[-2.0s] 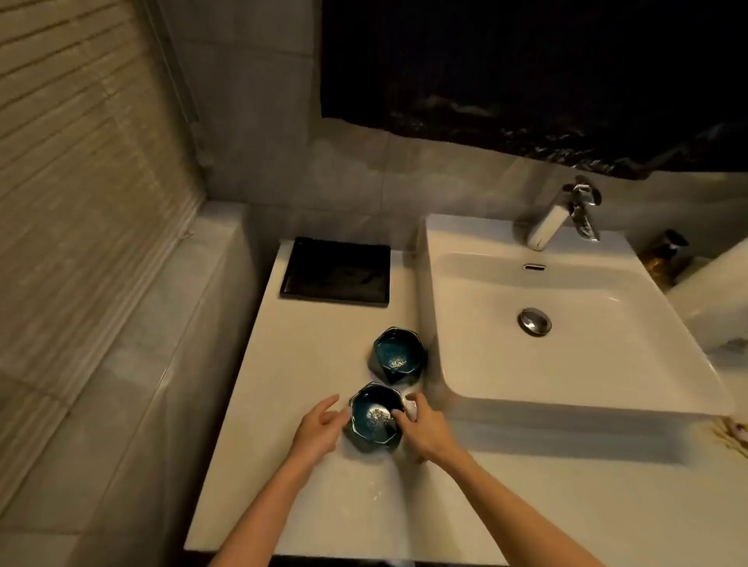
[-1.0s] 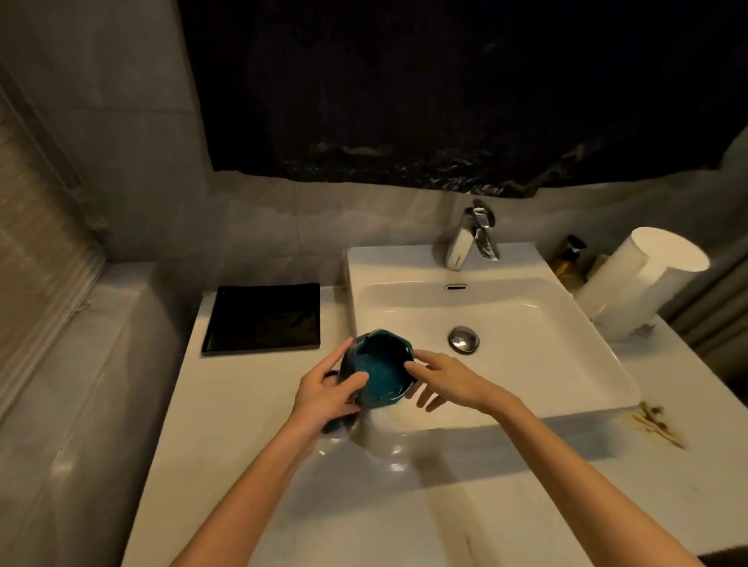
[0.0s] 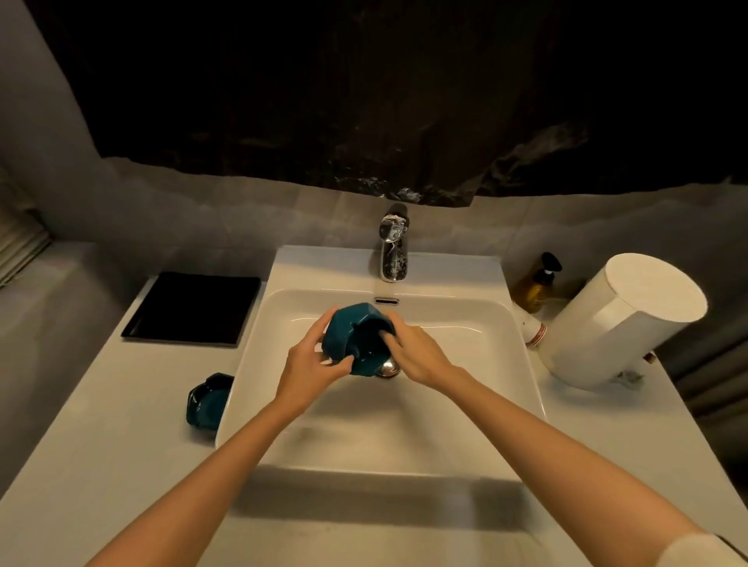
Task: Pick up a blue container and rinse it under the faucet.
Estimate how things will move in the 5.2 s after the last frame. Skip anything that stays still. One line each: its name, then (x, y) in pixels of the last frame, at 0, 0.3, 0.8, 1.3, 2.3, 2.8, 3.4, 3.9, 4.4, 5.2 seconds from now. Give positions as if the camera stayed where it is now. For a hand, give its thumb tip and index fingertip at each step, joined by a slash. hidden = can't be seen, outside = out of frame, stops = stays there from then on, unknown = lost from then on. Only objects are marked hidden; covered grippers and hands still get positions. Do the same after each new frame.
teal hexagonal ceramic container: (359, 339) (361, 338) (385, 306) (390, 306) (382, 320) (381, 319) (380, 320) (379, 320) (373, 308) (376, 317)
left hand: (353, 359)/(337, 308) (347, 343)/(334, 314) (371, 307)/(364, 287) (375, 304)/(373, 288) (373, 315)/(368, 292) (373, 313)/(372, 290) (373, 317)/(370, 287) (372, 316)/(369, 285) (367, 310)/(359, 276) (369, 312)/(364, 282)
right hand: (382, 329)/(377, 313) (398, 288)/(398, 287) (386, 241)/(389, 223) (390, 219)/(393, 211) (381, 347)/(379, 315) (374, 347)/(370, 310) (377, 345)/(363, 314) (375, 349)/(362, 320) (393, 342)/(369, 323) (379, 349)/(360, 319)

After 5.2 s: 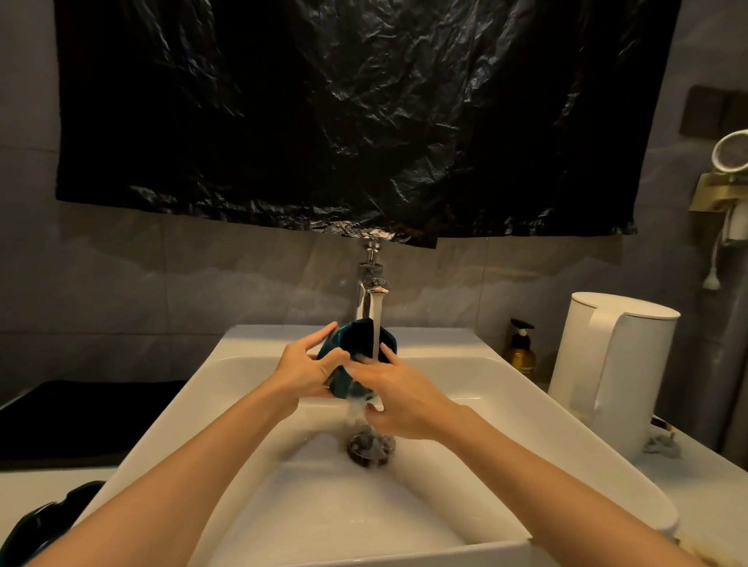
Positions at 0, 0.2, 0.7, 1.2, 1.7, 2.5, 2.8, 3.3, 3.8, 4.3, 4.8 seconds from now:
teal hexagonal ceramic container: (356, 359) (364, 363) (371, 374) (359, 375) (361, 370) (352, 369) (352, 370) (347, 379) (351, 369) (355, 368) (349, 383)
left hand: (348, 352)/(340, 323) (354, 355)/(347, 332) (355, 364)/(360, 351) (350, 364)/(343, 340) (357, 359)/(349, 326) (354, 344)/(349, 313) (348, 339)/(354, 319) (345, 343)/(355, 330) (350, 345)/(347, 321) (358, 355)/(365, 321) (347, 351)/(361, 341)
right hand: (365, 403)/(337, 361) (369, 398)/(351, 361) (362, 412)/(351, 367) (366, 412)/(361, 397) (375, 380)/(373, 358) (353, 396)/(340, 381) (361, 374)/(364, 365) (364, 391)/(356, 368) (353, 388)/(361, 364) (373, 364)/(362, 350) (367, 364)/(363, 368)

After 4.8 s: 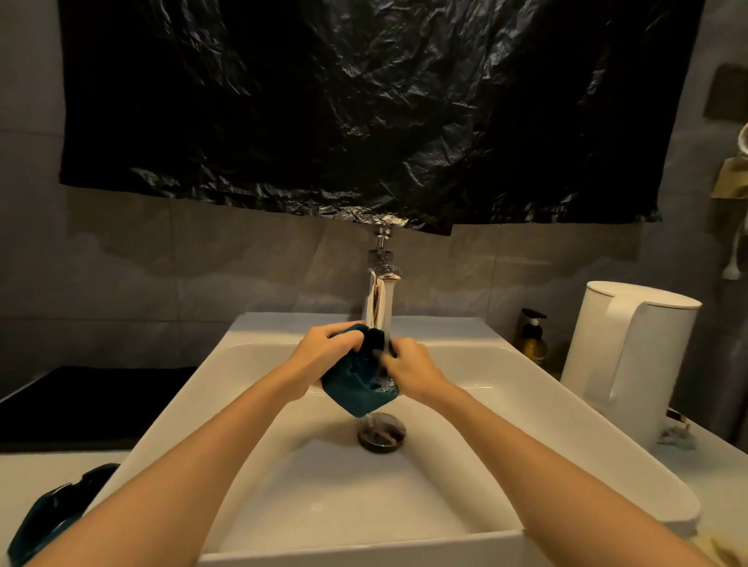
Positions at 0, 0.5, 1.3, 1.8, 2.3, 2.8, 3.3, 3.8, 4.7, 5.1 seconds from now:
teal hexagonal ceramic container: (360, 371) (355, 378) (361, 377) (362, 378) (357, 366) (366, 369) (395, 390) (397, 367) (401, 346) (379, 345)
left hand: (359, 338)/(373, 328) (358, 344)/(367, 346) (358, 352)/(372, 335) (357, 352)/(376, 334) (350, 340)/(360, 318) (354, 351)/(365, 333) (381, 363)/(373, 361) (394, 359)/(389, 359) (390, 368)/(393, 349) (356, 343)/(359, 350)
right hand: (378, 351)/(374, 356) (373, 389)/(358, 353) (382, 382)/(370, 368) (385, 367)/(378, 369) (377, 381)/(365, 367) (385, 360)/(375, 351) (402, 356)/(399, 365) (410, 336)/(402, 335) (424, 327)/(418, 313) (403, 339)/(398, 324)

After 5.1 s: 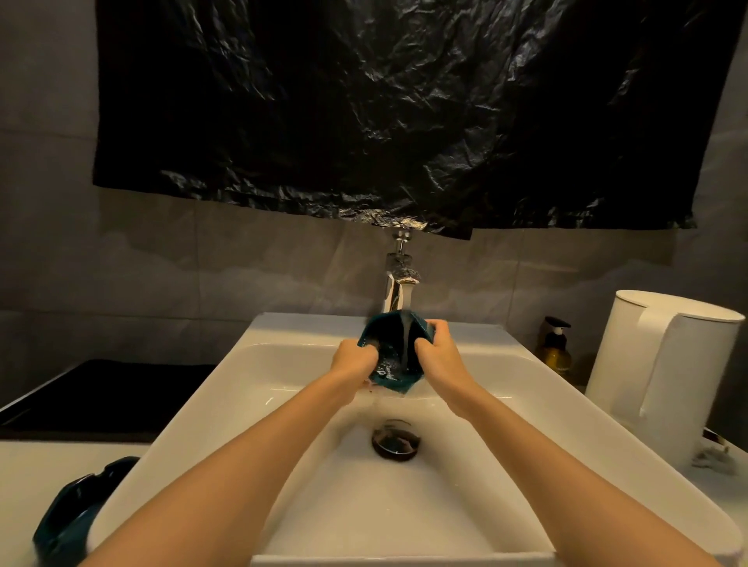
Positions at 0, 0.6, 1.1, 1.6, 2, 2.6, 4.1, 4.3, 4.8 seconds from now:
teal hexagonal ceramic container: (395, 350) (419, 338) (400, 346) (409, 349) (404, 356) (408, 354) stops
left hand: (373, 346)/(375, 354) (403, 309)/(417, 325) (404, 321)/(404, 326) (424, 333)/(420, 329) (421, 363)/(421, 350) (417, 377)/(422, 354) (409, 321)/(414, 327) (410, 330)/(414, 327) (424, 370)/(425, 344)
right hand: (420, 344)/(415, 329) (429, 338)/(437, 306) (416, 311)/(399, 318) (413, 312)/(392, 331) (396, 325)/(396, 322) (396, 320)/(399, 315) (416, 314)/(406, 307) (413, 316)/(403, 312) (413, 319)/(406, 306)

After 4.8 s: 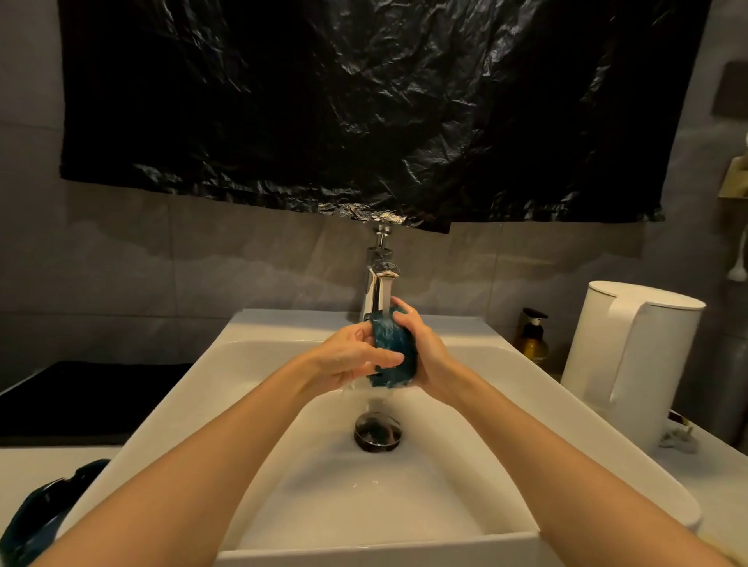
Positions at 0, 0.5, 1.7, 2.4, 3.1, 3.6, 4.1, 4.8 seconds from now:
left hand: (404, 362)/(405, 337) (399, 374)/(405, 342) (398, 341)/(400, 333) (397, 351)/(394, 331) (396, 320)/(400, 328) (402, 344)/(402, 331) (396, 348)/(398, 330) (394, 359)/(398, 338)
right hand: (394, 312)/(386, 300) (389, 305)/(385, 301) (386, 312)/(377, 309) (378, 315)/(380, 298) (399, 310)/(379, 332) (396, 305)/(382, 316) (380, 313)/(375, 305) (376, 318)/(380, 310)

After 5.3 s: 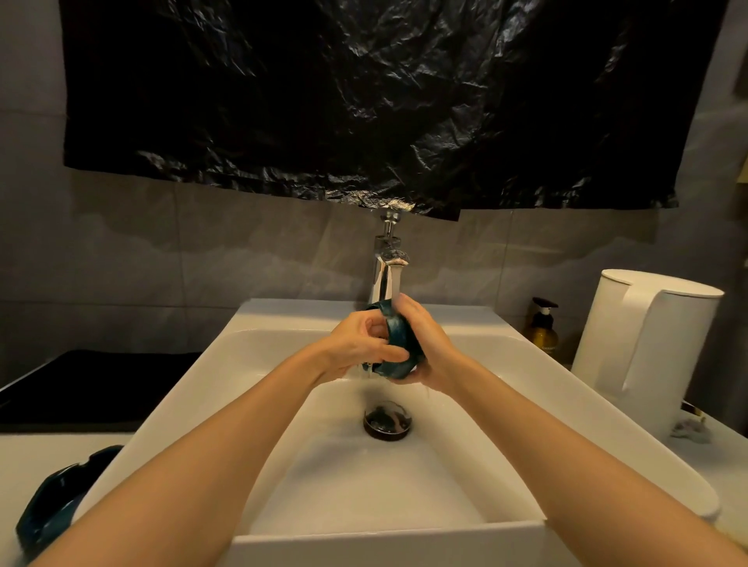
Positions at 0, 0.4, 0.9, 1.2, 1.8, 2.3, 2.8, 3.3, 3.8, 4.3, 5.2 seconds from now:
teal hexagonal ceramic container: (394, 339) (397, 336) (395, 337) (399, 334) (385, 331) (375, 336) (380, 338) (372, 345) (386, 346) (379, 332) (401, 337)
left hand: (405, 358)/(409, 330) (412, 340)/(413, 326) (408, 358)/(409, 335) (413, 350)/(416, 326) (385, 304)/(393, 307) (367, 290)/(377, 308) (375, 292)/(381, 310) (371, 296)/(378, 320) (381, 305)/(387, 326) (363, 300)/(381, 316) (380, 298)/(397, 306)
right hand: (393, 296)/(383, 310) (399, 302)/(383, 318) (391, 302)/(388, 294) (407, 292)/(388, 300) (393, 290)/(392, 299) (376, 303)/(386, 300) (386, 296)/(379, 312) (382, 315)/(370, 327) (393, 310)/(381, 330) (394, 297)/(378, 310) (417, 316)/(399, 333)

